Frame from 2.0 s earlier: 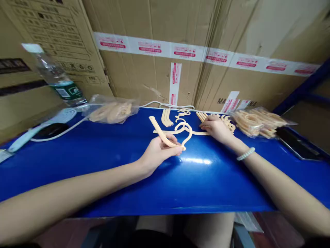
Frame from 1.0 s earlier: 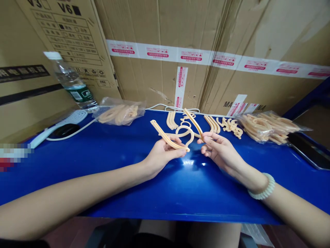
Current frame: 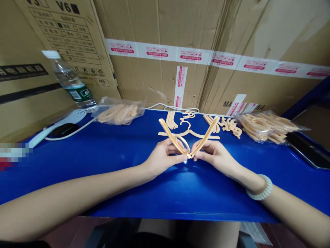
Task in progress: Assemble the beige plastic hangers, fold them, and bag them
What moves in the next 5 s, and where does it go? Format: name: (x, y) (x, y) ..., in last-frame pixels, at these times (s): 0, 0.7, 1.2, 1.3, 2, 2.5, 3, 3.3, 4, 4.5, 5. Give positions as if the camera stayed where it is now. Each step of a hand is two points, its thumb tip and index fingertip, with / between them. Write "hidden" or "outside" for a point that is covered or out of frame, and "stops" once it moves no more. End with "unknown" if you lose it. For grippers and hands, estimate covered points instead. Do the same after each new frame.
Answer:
beige hanger half with hook: (174, 141) (173, 142) (176, 133) (177, 139) (177, 139) stops
beige curved hanger arm: (206, 137) (211, 140) (212, 135) (208, 140) (205, 141) stops
left hand: (191, 158)/(184, 149) (191, 154)/(182, 148) (167, 127)/(163, 125) (168, 134)/(164, 132) (168, 139)/(169, 134) (164, 134)/(165, 134) (165, 134)/(166, 133) (165, 134)/(167, 133) (166, 134)/(167, 135) (156, 123)/(154, 121) (158, 124)/(152, 125)
right hand: (192, 154)/(193, 154) (190, 154)/(197, 152) (217, 136)/(216, 132) (213, 140)/(213, 138) (211, 142)/(211, 137) (209, 138)/(210, 137) (213, 138)/(212, 134) (214, 139)/(214, 136) (216, 140)/(219, 140) (200, 156)/(206, 157) (198, 157)/(202, 160)

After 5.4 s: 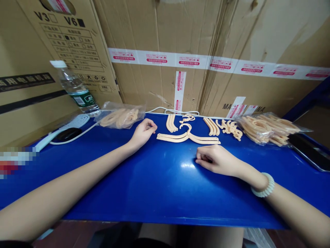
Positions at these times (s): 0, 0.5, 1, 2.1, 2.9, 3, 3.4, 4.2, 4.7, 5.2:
beige curved hanger arm: (167, 123) (167, 123) (167, 123) (167, 123) (167, 123) (166, 123) (160, 124) (178, 134) (171, 143) (166, 150)
beige plastic hanger hook: hidden (189, 117) (189, 117) (189, 117) (189, 117) (190, 116) (187, 116) (203, 135) (206, 132) (196, 140)
left hand: (157, 127)/(153, 126) (156, 127)/(152, 125) (155, 126)/(152, 125) (156, 129)/(155, 127) (155, 132)/(170, 128) (156, 132)/(169, 129) (161, 131)/(163, 134) (180, 148)/(178, 148) (184, 156)/(176, 152) (182, 156)/(174, 157)
right hand: (197, 160)/(201, 163) (197, 161)/(201, 163) (198, 161)/(201, 163) (199, 164)/(201, 165) (197, 124)/(191, 123) (195, 118)/(189, 117) (188, 118)/(185, 118) (204, 137)/(202, 133) (196, 146)/(197, 141) (191, 151)/(190, 152)

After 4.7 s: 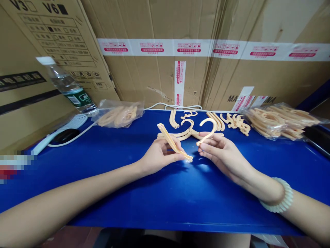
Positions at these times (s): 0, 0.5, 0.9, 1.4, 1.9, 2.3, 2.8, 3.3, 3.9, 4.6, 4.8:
beige curved hanger arm: (172, 143) (167, 150) (167, 151) (170, 144) (175, 138) (172, 137) (169, 136) (169, 137) (170, 142) (174, 139) (167, 137)
beige plastic hanger hook: (210, 129) (200, 139) (198, 140) (202, 141) (198, 140) (199, 134) (189, 135) (177, 141) (178, 144) (186, 140) (185, 132)
beige curved hanger arm: (214, 121) (214, 121) (214, 121) (214, 121) (214, 121) (214, 119) (215, 116) (196, 121) (201, 134) (204, 135) (214, 140)
left hand: (187, 156)/(178, 151) (184, 155)/(175, 158) (185, 157)/(177, 160) (187, 156)/(178, 152) (195, 159)/(184, 149) (192, 151)/(184, 144) (190, 152)/(184, 146) (190, 154)/(184, 147) (190, 158)/(185, 150) (191, 158)/(186, 151) (189, 154)/(183, 147)
right hand: (199, 145)/(201, 139) (194, 151)/(193, 151) (192, 153)/(195, 151) (190, 153)/(196, 153) (199, 139)/(197, 138) (218, 128)/(213, 130) (231, 111)/(227, 109) (202, 140)/(199, 133) (193, 153)/(195, 151) (190, 157)/(198, 152) (197, 149)/(204, 146)

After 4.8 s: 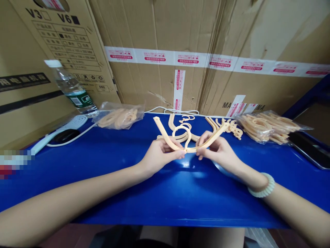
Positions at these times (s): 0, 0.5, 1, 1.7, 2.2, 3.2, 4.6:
beige curved hanger arm: (167, 138) (170, 134) (175, 145) (175, 143) stops
beige plastic hanger hook: (184, 134) (190, 124) (187, 133) (189, 131) stops
beige curved hanger arm: (209, 141) (205, 139) (203, 147) (203, 145) stops
left hand: (187, 154)/(181, 148) (168, 134)/(166, 130) (165, 142)/(162, 144) (168, 141)/(168, 139) (168, 140)/(168, 139) (160, 133)/(157, 133) (159, 130)/(157, 130)
right hand: (195, 149)/(201, 147) (216, 141)/(217, 139) (213, 148)/(216, 147) (212, 144)/(211, 137) (212, 142)/(211, 136) (222, 156)/(232, 153) (221, 156)/(231, 153)

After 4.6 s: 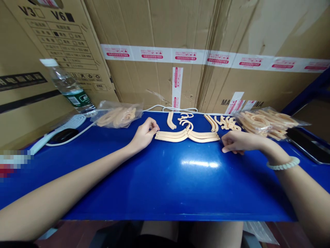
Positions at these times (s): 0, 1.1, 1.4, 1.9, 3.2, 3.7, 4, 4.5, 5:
beige curved hanger arm: (168, 121) (168, 121) (168, 121) (168, 121) (168, 121) (167, 122) (167, 121) (162, 113) (181, 132)
beige plastic hanger hook: (188, 115) (188, 115) (188, 115) (188, 115) (188, 112) (190, 107) (203, 105) (203, 117) (190, 134)
left hand: (158, 128)/(155, 128) (156, 129)/(155, 128) (152, 131)/(153, 132) (158, 126)/(156, 126) (167, 117)/(165, 122) (165, 123)/(171, 123) (163, 124)/(169, 126) (164, 116)/(167, 119) (181, 142)/(183, 141)
right hand: (220, 153)/(229, 149) (219, 153)/(229, 149) (219, 153)/(228, 149) (220, 153)/(229, 149) (186, 117)/(187, 114) (191, 108)/(190, 110) (199, 104)/(199, 110) (200, 118)/(197, 117) (190, 138)/(190, 134)

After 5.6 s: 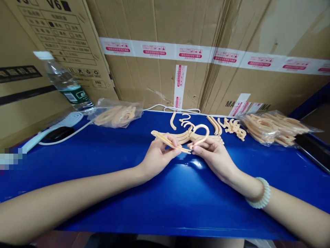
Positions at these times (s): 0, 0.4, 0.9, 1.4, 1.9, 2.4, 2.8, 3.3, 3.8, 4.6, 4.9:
beige curved hanger arm: (170, 143) (169, 146) (170, 149) (170, 150) (170, 144) (177, 138) (171, 136) (169, 136) stops
beige plastic hanger hook: (202, 133) (198, 137) (198, 140) (200, 140) (200, 140) (197, 144) (191, 137) (189, 135) (187, 135) (183, 137) (183, 139)
beige curved hanger arm: (215, 125) (215, 125) (215, 125) (215, 125) (215, 125) (215, 125) (215, 125) (214, 124) (214, 121) (210, 129) (208, 137)
left hand: (181, 148)/(174, 148) (181, 150)/(174, 153) (184, 155)/(177, 159) (185, 156)/(179, 160) (185, 152)/(178, 148) (190, 160)/(185, 148) (188, 154)/(181, 146) (187, 152)/(181, 144) (187, 152)/(182, 142) (186, 152)/(180, 142) (186, 155)/(180, 146)
right hand: (192, 148)/(194, 144) (193, 147)/(192, 148) (193, 151)/(194, 151) (191, 151)/(195, 151) (191, 152)/(193, 152) (187, 158)/(190, 156) (215, 129)/(210, 130) (215, 130)/(210, 130) (221, 119)/(219, 117) (198, 145)/(197, 142) (193, 154)/(192, 151)

